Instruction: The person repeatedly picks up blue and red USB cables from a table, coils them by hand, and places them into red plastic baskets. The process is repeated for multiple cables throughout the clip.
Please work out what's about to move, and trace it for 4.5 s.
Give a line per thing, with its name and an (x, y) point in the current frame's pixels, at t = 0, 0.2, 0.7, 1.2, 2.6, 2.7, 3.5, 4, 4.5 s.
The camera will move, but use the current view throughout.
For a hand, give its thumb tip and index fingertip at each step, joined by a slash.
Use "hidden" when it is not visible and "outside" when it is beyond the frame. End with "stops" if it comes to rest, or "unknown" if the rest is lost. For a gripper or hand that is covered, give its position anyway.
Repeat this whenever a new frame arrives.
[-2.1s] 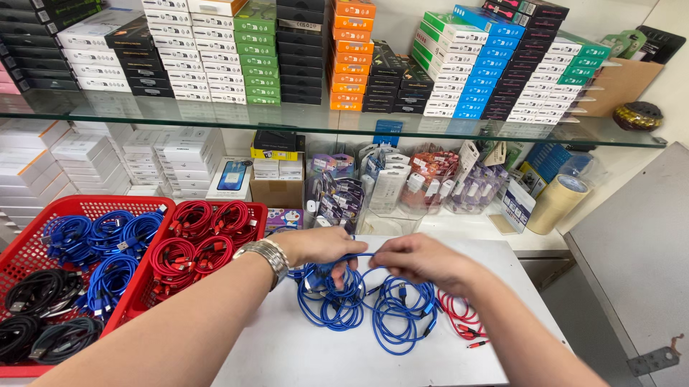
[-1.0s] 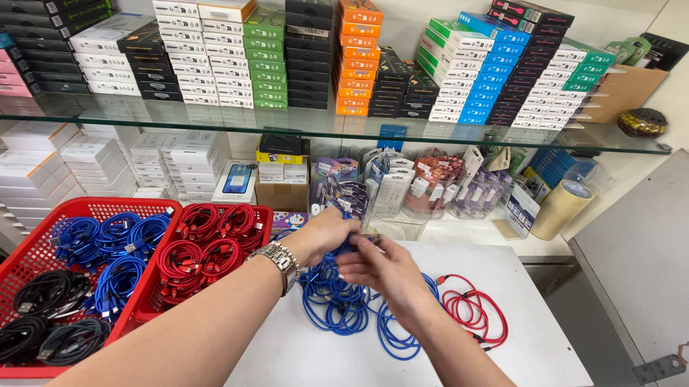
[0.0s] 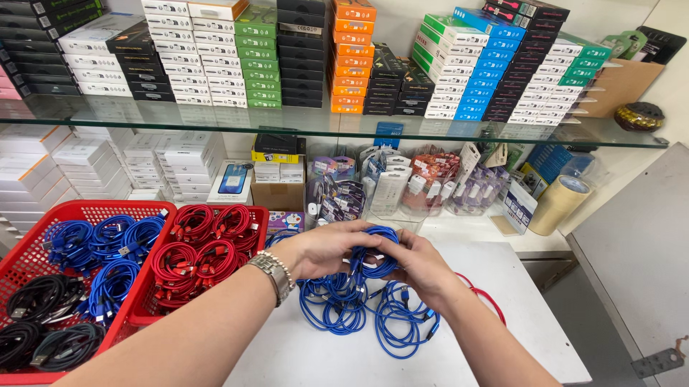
blue braided USB cable: (375, 253) (378, 250) (370, 256) (366, 248) (245, 212) (216, 209) (106, 222) (109, 228) (112, 234)
left hand: (380, 240)/(389, 235) (374, 242)/(386, 232) (370, 257)/(374, 249) (372, 242)/(363, 231) (227, 207)/(233, 205) (193, 202)/(204, 205) (81, 232)/(83, 232) (96, 205)/(93, 203) (240, 206)/(243, 208)
right hand: (380, 239)/(377, 242) (383, 227)/(374, 241) (378, 250)/(376, 251) (393, 228)/(377, 232) (260, 206)/(263, 200) (231, 202)/(234, 197) (118, 209)/(115, 202) (122, 198)/(127, 198) (248, 201)/(247, 207)

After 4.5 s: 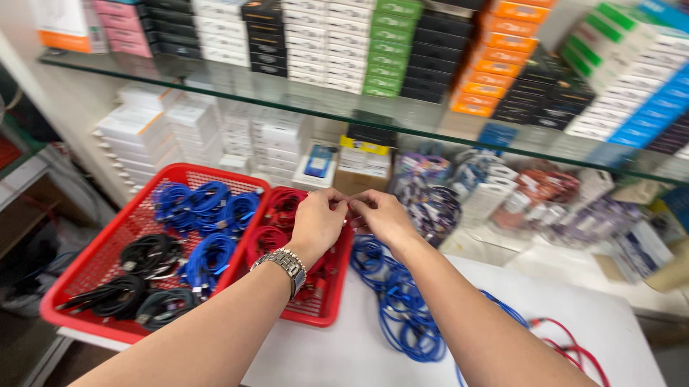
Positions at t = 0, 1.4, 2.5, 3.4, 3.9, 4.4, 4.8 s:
blue braided USB cable: (409, 322) (494, 249) (520, 243) (496, 261) (496, 274) (450, 232) (473, 253)
left hand: (343, 204)/(344, 204) (410, 214)/(413, 222) (493, 248)/(492, 254) (494, 248)/(496, 253) (492, 286)/(483, 274) (470, 211)/(461, 205) (473, 228)/(468, 233)
right hand: (352, 201)/(348, 205) (595, 288)/(590, 274) (581, 263)/(551, 258) (528, 263)/(510, 266) (560, 257)/(546, 262) (453, 333)/(442, 302) (484, 268)/(468, 265)

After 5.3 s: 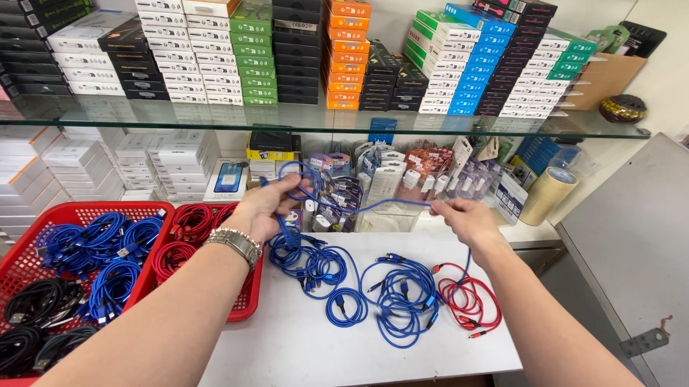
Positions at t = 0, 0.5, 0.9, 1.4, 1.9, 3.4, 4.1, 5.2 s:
blue braided USB cable: (328, 197) (346, 212) (360, 198) (315, 219) (318, 212) (369, 191) (337, 197) (351, 235)
left hand: (297, 175)/(301, 177) (357, 194)/(356, 195) (348, 183)/(356, 197) (308, 186)/(321, 193) (316, 179)/(326, 186) (348, 202)/(354, 208) (318, 180)/(321, 186) (320, 176)/(328, 189)
right hand: (435, 206)/(434, 216) (366, 235)/(356, 234) (399, 184)/(386, 194) (424, 257)/(423, 249) (365, 217)/(353, 222) (384, 199)/(374, 205) (394, 224)/(375, 229) (455, 272)/(453, 260)

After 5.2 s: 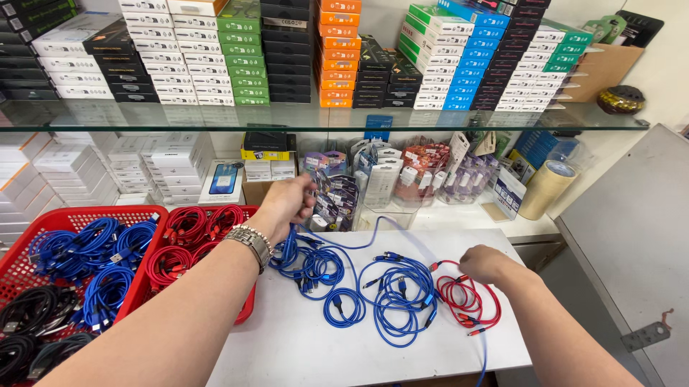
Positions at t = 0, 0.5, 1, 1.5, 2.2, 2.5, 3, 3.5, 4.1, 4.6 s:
blue braided USB cable: (344, 236) (335, 190) (352, 205) (353, 174) (312, 219) (354, 205) (362, 187) (334, 237) (323, 206) (347, 219)
left hand: (310, 177)/(319, 190) (318, 183)/(325, 200) (343, 199)/(344, 220) (334, 169)/(339, 188) (327, 181)/(334, 194) (357, 195)/(353, 223) (357, 142)/(375, 155) (346, 222)/(348, 243) (338, 173)/(346, 184) (358, 202)/(352, 223)
right hand: (451, 270)/(448, 258) (381, 201)/(371, 216) (364, 212)/(352, 219) (417, 190)/(409, 196) (334, 267)/(318, 281) (413, 177)/(403, 189) (343, 250)/(326, 260) (399, 206)/(392, 217) (331, 252)/(313, 265) (407, 197)/(399, 208)

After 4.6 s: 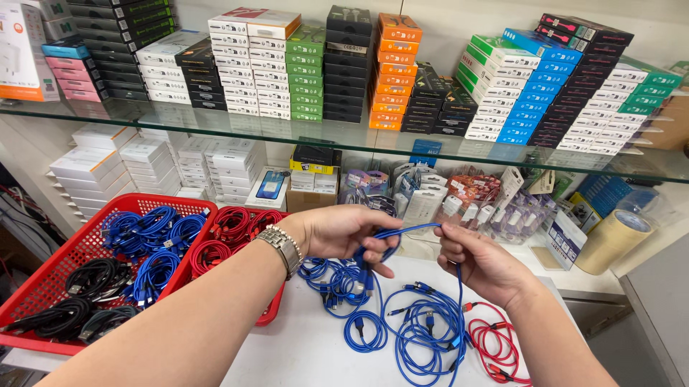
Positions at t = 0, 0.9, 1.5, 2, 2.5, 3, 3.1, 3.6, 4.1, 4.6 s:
blue braided USB cable: (385, 239) (373, 245) (387, 217) (361, 275) (375, 225) (360, 256) (363, 255) (402, 239) (391, 244) (387, 247)
left hand: (399, 224)/(390, 244) (397, 231)/(383, 254) (400, 181)/(408, 191) (400, 258)/(384, 278) (395, 205)/(397, 217) (384, 237)/(387, 256) (386, 239)/(388, 256) (406, 239)/(403, 239) (381, 252)/(375, 234) (392, 245)/(389, 255)
right hand: (450, 227)/(439, 236) (431, 240)/(425, 251) (383, 254)/(367, 256) (425, 257)/(416, 267) (366, 275)/(352, 281) (390, 252)/(398, 246) (394, 253)/(393, 243) (419, 237)/(412, 243) (410, 255)/(411, 242) (393, 242)/(396, 231)

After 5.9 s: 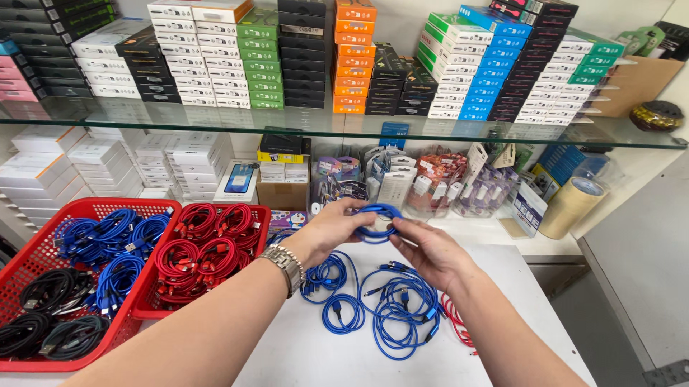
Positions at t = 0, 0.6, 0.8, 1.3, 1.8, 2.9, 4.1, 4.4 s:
blue braided USB cable: (378, 223) (360, 221) (331, 220) (242, 217) (161, 211) (58, 221) (69, 229) (69, 229)
left hand: (374, 214)/(372, 208) (341, 212)/(346, 209) (311, 216)/(318, 210) (229, 221)/(234, 209) (148, 219)/(153, 211) (52, 236)/(44, 234) (256, 228)/(260, 224) (314, 241)/(315, 236)
right hand: (400, 220)/(393, 220) (378, 216)/(373, 205) (351, 218)/(345, 205) (269, 211)/(271, 202) (191, 203)/(192, 196) (80, 216)/(76, 201) (265, 225)/(262, 226) (333, 239)/(328, 239)

